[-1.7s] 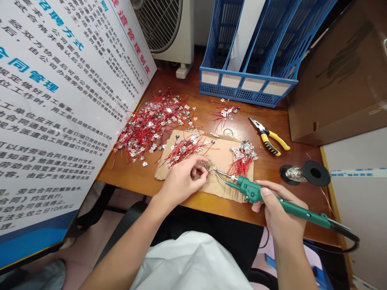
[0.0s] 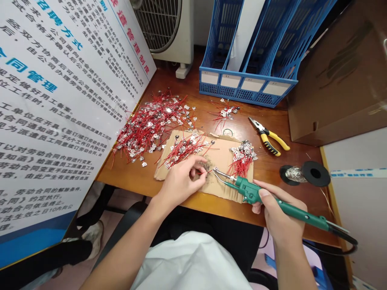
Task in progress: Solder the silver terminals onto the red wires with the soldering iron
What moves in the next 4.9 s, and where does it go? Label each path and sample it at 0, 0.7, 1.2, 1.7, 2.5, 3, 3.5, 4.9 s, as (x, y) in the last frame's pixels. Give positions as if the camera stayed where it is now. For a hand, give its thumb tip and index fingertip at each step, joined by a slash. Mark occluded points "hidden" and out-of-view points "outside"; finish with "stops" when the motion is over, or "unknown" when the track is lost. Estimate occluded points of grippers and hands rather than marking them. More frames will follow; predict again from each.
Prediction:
green soldering iron: (273, 201) (273, 201) (274, 203) (274, 203) (284, 202) (285, 201) (286, 201) (306, 193)
red wire with silver terminal: (210, 171) (210, 171) (210, 171) (210, 171) (209, 171) (209, 170) (208, 170) (215, 160)
left hand: (202, 174)/(207, 164) (202, 174)/(208, 164) (202, 174)/(207, 164) (202, 174)/(207, 164) (200, 175)/(206, 164) (200, 174)/(205, 164) (201, 172)/(205, 163) (210, 161)/(211, 155)
right hand: (257, 188)/(253, 182) (257, 187)/(254, 181) (258, 188)/(255, 182) (257, 188)/(254, 182) (270, 187)/(264, 182) (275, 187)/(266, 180) (276, 185)/(266, 180) (320, 184)/(293, 171)

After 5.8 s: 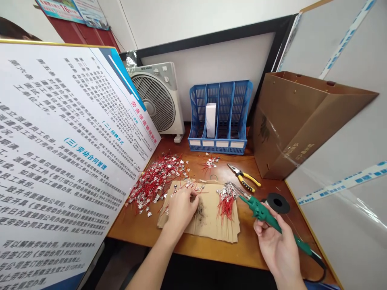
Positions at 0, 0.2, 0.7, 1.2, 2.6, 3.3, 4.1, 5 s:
green soldering iron: (272, 222) (273, 222) (273, 224) (268, 225) (261, 237) stops
red wire with silver terminal: hidden hidden (195, 194) (199, 211) (204, 213) stops
left hand: (195, 196)/(196, 198) (196, 195)/(197, 199) (193, 196)/(194, 198) (194, 214)/(197, 217) (198, 215)/(200, 218) (198, 215)/(200, 218) (198, 216)/(199, 220) (199, 215)/(199, 222)
right hand: (275, 211)/(264, 206) (274, 210)/(264, 205) (272, 211)/(264, 206) (266, 215)/(258, 208) (244, 226)/(239, 219) (242, 226)/(238, 219) stops

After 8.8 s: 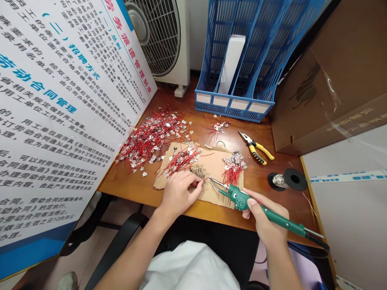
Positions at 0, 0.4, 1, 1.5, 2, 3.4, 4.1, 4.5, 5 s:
green soldering iron: (265, 210) (265, 210) (264, 212) (264, 211) (264, 212) (264, 212) (269, 212) (273, 211) (266, 212)
left hand: (199, 180)/(199, 186) (200, 180)/(199, 186) (200, 180)/(199, 186) (199, 181)/(199, 186) (198, 180)/(199, 185) (199, 182)/(199, 187) (197, 180)/(199, 185) (201, 180)/(202, 181) (201, 178)/(201, 178)
right hand: (248, 198)/(241, 190) (246, 198)/(242, 191) (248, 199)/(241, 190) (247, 199)/(242, 191) (248, 199)/(241, 191) (247, 199)/(243, 192) (250, 198)/(248, 191) (257, 197)/(253, 190) (249, 200)/(243, 194)

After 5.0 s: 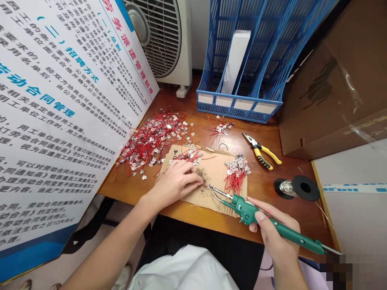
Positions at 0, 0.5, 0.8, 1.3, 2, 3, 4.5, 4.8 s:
left hand: (201, 183)/(202, 182) (201, 183)/(202, 182) (201, 182)/(201, 182) (200, 185)/(200, 186) (201, 186)/(201, 188) (201, 186)/(201, 189) (201, 189)/(201, 195) (201, 190)/(201, 195)

